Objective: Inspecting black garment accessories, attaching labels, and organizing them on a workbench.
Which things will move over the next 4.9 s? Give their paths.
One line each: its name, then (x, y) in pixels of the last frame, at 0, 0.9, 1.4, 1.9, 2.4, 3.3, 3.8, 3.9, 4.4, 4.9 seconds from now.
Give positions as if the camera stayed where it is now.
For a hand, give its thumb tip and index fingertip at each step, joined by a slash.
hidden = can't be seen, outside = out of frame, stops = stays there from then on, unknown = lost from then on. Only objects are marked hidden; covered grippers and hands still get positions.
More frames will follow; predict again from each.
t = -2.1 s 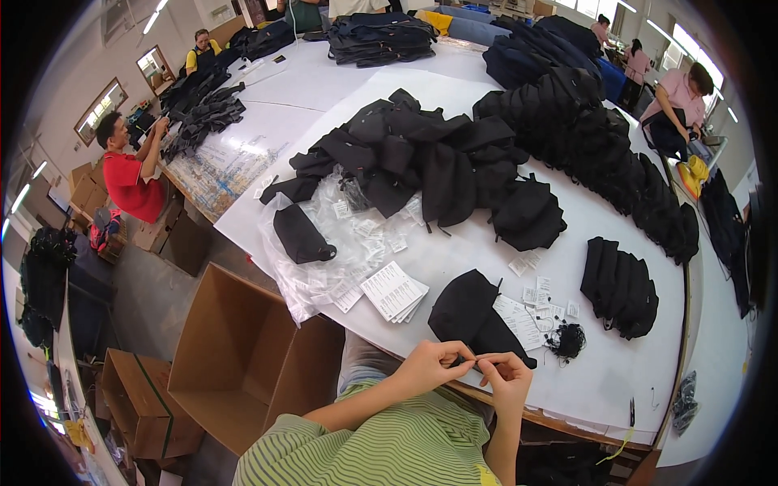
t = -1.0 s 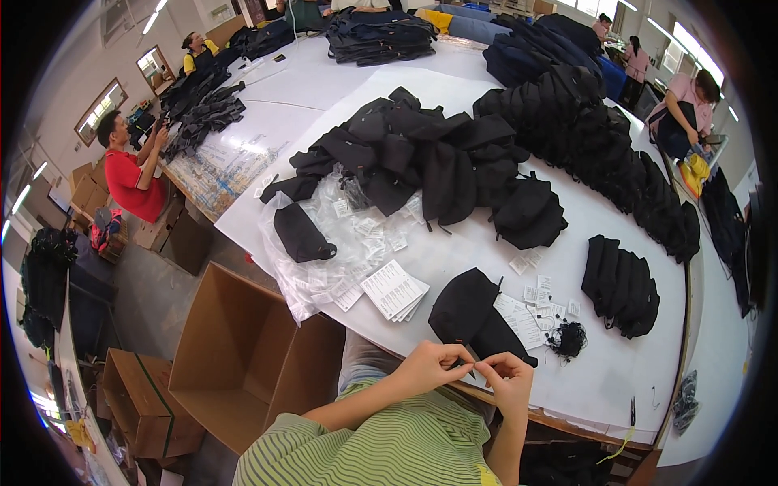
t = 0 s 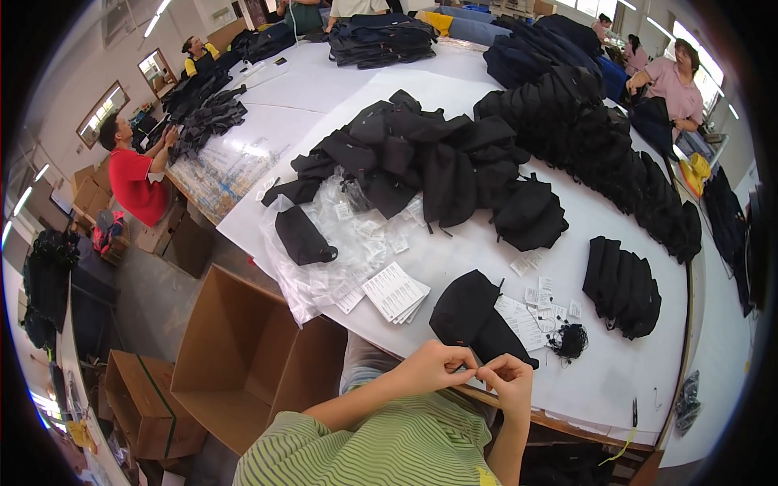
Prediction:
black zippered pouch: (463, 307) (465, 315) (451, 348) (455, 377) (469, 358) (450, 378) (459, 392) (459, 392) (461, 392) (451, 390)
black and white hang tag: hidden hidden hidden hidden (512, 342) (574, 372) (567, 355) (562, 357) (545, 350) hidden
left hand: (472, 373)/(471, 369) (475, 376)/(476, 371) (464, 364)/(476, 350) (449, 379)/(446, 365) (447, 366)/(443, 353) (436, 376)/(432, 365) (449, 395)/(444, 383) (450, 396)/(446, 383) (446, 399)/(442, 386) (443, 399)/(447, 386)
right hand: (479, 370)/(485, 371) (471, 348)/(484, 346) (483, 365)/(489, 359) (475, 376)/(477, 371) (480, 382)/(499, 346) (570, 371)/(570, 364) (572, 355)/(554, 358) (571, 354)/(548, 361) (547, 350)/(542, 361) (458, 394)/(465, 390)

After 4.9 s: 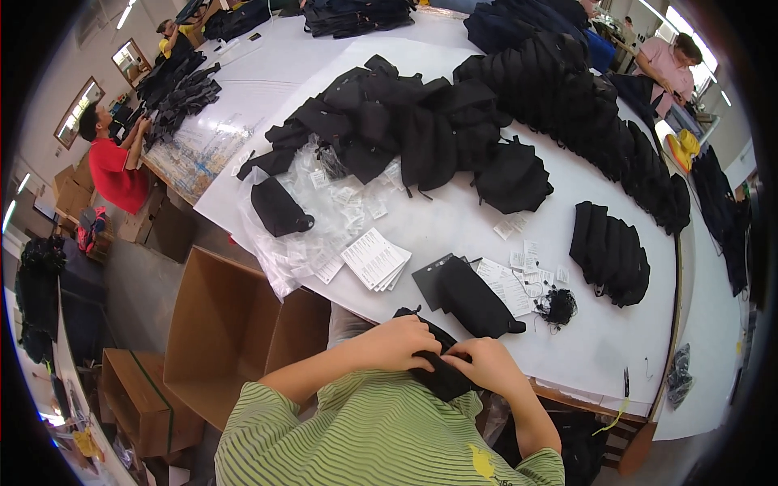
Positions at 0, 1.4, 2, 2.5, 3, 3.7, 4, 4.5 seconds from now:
black zippered pouch: (438, 361) (425, 279) (428, 262) (440, 295) (421, 288) (407, 280) (398, 244) (458, 271)
left hand: (430, 371)/(433, 356) (417, 254)/(416, 236) (422, 255)/(424, 240) (444, 290)/(444, 272) (411, 257)/(431, 260) (396, 244)/(402, 260) (382, 233)/(391, 225) (412, 264)/(428, 255)
right hand: (446, 365)/(453, 360) (450, 295)/(457, 284) (481, 276)/(473, 268) (482, 246)/(487, 244) (443, 294)/(451, 288) (421, 336)/(428, 330) (485, 293)/(490, 276) (458, 308)/(473, 277)

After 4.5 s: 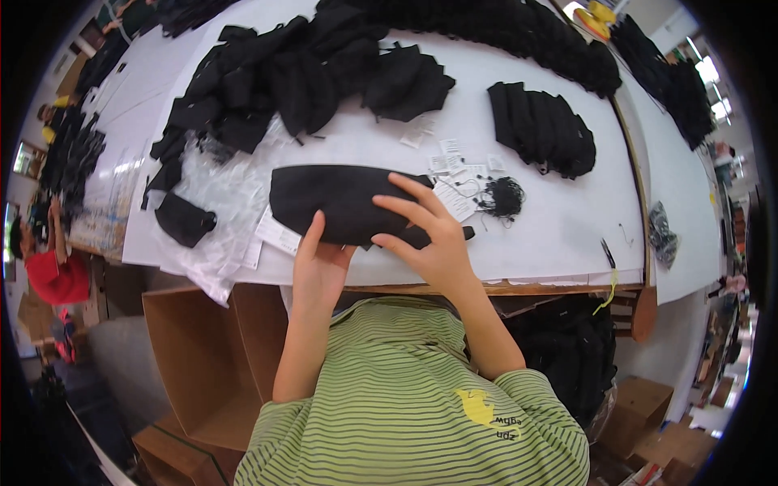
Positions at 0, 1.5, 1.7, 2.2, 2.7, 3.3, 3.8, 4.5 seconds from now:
black zippered pouch: (346, 203) (574, 121) (575, 126) (588, 147) (581, 140) stops
thin black tag string: hidden hidden hidden hidden hidden (462, 141) (413, 197) (411, 196)
left hand: (315, 213)/(331, 195) (318, 239)/(325, 241) (316, 245)/(323, 247) (323, 241)/(332, 244) (306, 209)/(306, 202) (297, 226)/(264, 201) (292, 222)/(261, 199) (288, 225)/(274, 217)
right hand: (381, 239)/(382, 200) (576, 121)/(577, 127) (587, 122)/(579, 128) (568, 151)/(576, 161) (438, 184)/(443, 179) (469, 142)/(462, 144) (416, 195)/(411, 202) (416, 193)/(410, 202)

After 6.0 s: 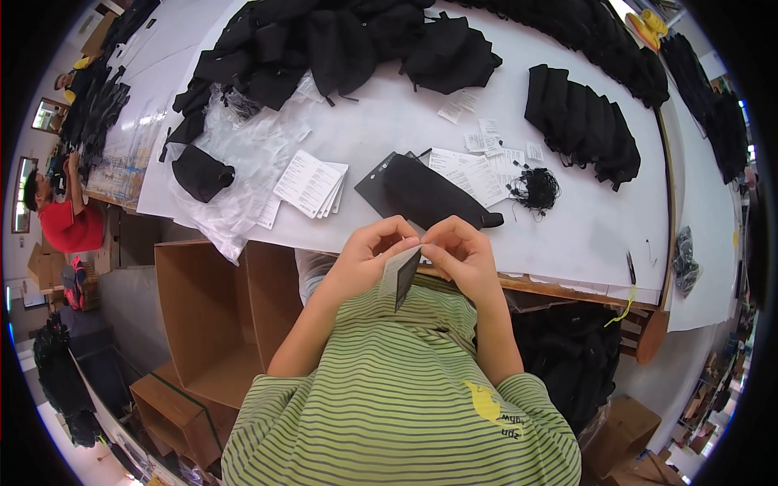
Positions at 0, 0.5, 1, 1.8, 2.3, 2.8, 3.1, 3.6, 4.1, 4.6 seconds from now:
black zippered pouch: (432, 194) (423, 195) (407, 204) (382, 204) (382, 204) (382, 204) (382, 204) (407, 225) (412, 215) (418, 215)
black and white hang tag: (400, 277) (480, 265) (477, 237) (371, 270) (412, 270) (410, 278) (413, 281) (476, 247) (498, 222) (500, 224)
thin black tag string: (423, 245) (500, 261) (456, 249) (381, 253) (427, 243) (427, 249) (421, 249) (469, 244) (513, 243) (493, 212)
left hand: (415, 242)/(414, 246) (494, 226)/(490, 211) (442, 259)/(442, 245) (339, 240)/(337, 234) (410, 249)/(408, 241) (413, 254)/(409, 250) (415, 258)/(411, 254) (394, 208)/(425, 202) (400, 228)/(400, 215) (407, 231)/(408, 222)
right hand: (423, 248)/(427, 244) (499, 269)/(505, 272) (456, 254)/(461, 252) (414, 247)/(422, 237) (447, 228)/(458, 218) (431, 237)/(448, 221) (424, 242)/(441, 228) (487, 223)/(497, 211) (532, 228)/(532, 222) (510, 230)/(523, 205)

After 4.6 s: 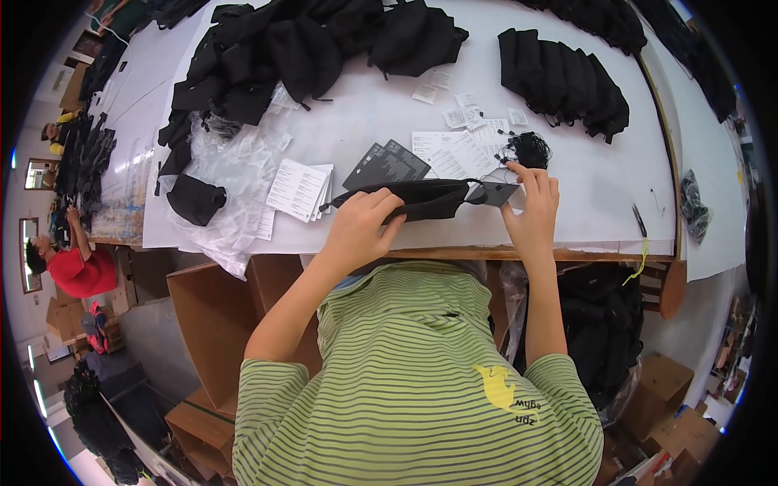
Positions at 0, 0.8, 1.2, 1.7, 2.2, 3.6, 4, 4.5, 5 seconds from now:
black zippered pouch: (407, 200) (409, 196) (411, 199) (408, 196) (406, 208) (415, 159) (355, 152) (413, 205) (397, 192)
black and white hang tag: (492, 194) (545, 218) (550, 178) (505, 152) hidden hidden hidden hidden hidden
thin black tag string: (484, 183) (504, 201) (504, 191) (483, 179) hidden hidden hidden hidden hidden
left hand: (399, 218)/(398, 209) (401, 212)/(397, 199) (402, 214)/(400, 202) (400, 215)/(398, 203) (410, 221)/(395, 200) (400, 157)/(400, 134) (369, 161)/(357, 136) (423, 212)/(424, 185) (394, 181)/(403, 171)
right hand: (504, 199)/(513, 171) (539, 226)/(542, 209) (561, 179)/(550, 178) (514, 150)/(505, 158) (420, 213)/(423, 204) (446, 175)/(454, 162) (408, 168)/(418, 169) (456, 143)/(441, 120) (426, 181)/(429, 172)

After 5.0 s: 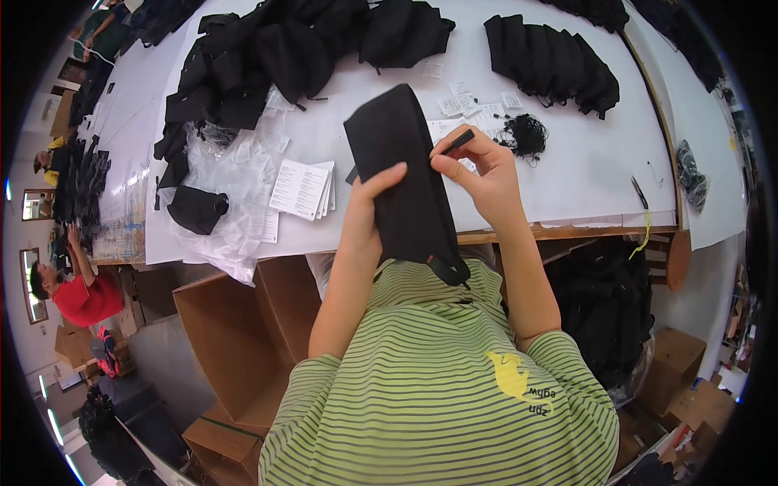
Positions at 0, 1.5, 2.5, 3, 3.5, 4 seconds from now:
black zippered pouch: (404, 180) (418, 171) (607, 89) (592, 68) outside outside
row of stacked black pouches: (551, 64) (551, 64) (551, 64) (544, 65) outside outside
left hand: (400, 169)/(407, 160) (373, 166)/(368, 153) (443, 158)/(447, 163) (523, 53)/(488, 45) outside outside
right hand: (432, 165)/(435, 156) (463, 182)/(465, 158) (625, 90)/(623, 102) (601, 75)/(577, 76) outside outside

